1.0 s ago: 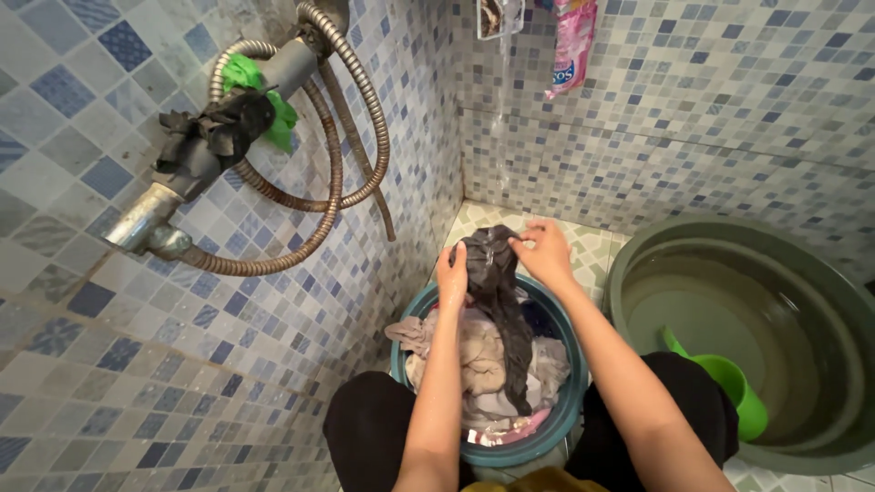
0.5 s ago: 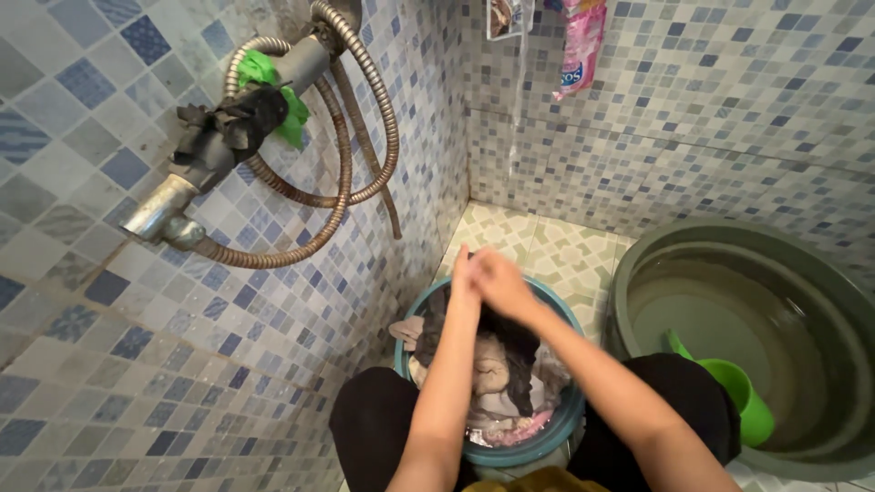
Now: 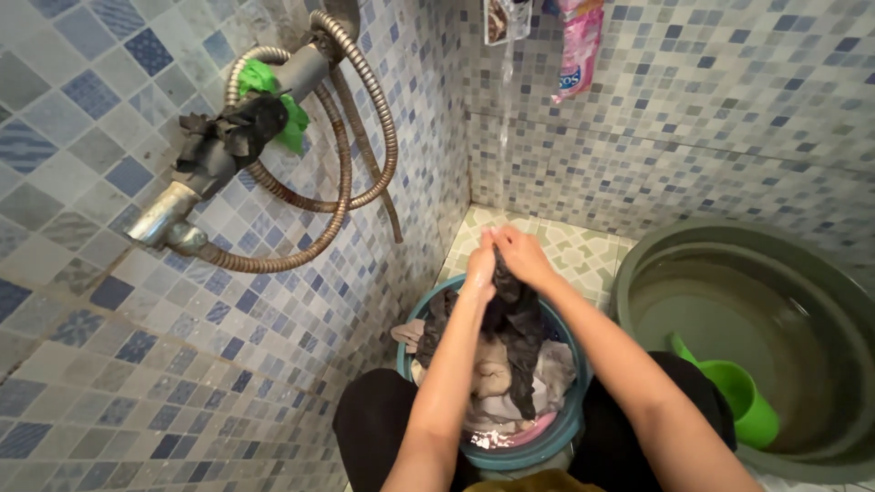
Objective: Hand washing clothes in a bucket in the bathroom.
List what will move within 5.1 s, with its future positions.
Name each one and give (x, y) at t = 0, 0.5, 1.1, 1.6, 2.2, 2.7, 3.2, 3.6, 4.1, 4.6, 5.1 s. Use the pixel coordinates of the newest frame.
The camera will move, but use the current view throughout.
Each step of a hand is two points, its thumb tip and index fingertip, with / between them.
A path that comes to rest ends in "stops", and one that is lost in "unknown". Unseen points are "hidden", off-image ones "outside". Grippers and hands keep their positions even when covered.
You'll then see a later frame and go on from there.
dark gray wet garment: (511, 312) (528, 268) (502, 331) (478, 317) (497, 293) (469, 315) (504, 290) (484, 275) (492, 284) (472, 284) (512, 322)
left hand: (483, 229)/(505, 237) (485, 246)/(487, 246) (496, 261)/(502, 273) (531, 294)/(525, 288) (477, 256)/(489, 261) (527, 296)/(521, 296) (468, 264)/(496, 263) (475, 263)/(486, 265) (531, 292)/(523, 269) (458, 261)/(482, 262) (475, 263)/(492, 267)
right hand: (494, 233)/(499, 241) (564, 182)/(551, 184) (455, 308)/(465, 310) (496, 269)/(519, 240) (449, 300)/(465, 311) (499, 276)/(510, 250) (499, 249)/(494, 249) (460, 299)/(471, 306) (508, 256)/(532, 238) (458, 296)/(474, 294) (486, 260)/(500, 268)

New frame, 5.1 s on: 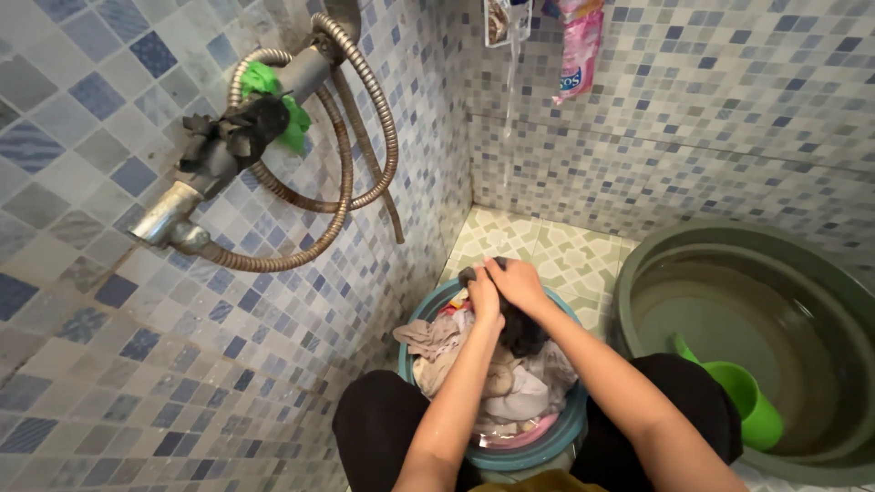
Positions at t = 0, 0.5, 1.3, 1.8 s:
dark gray wet garment: (514, 323) (521, 297) (514, 322) (536, 283)
left hand: (477, 263)/(494, 267) (515, 265)/(523, 275) (480, 263)/(489, 269) (531, 276)/(528, 269)
right hand: (488, 260)/(502, 268) (516, 250)/(519, 236) (485, 263)/(492, 281) (525, 251)/(522, 233)

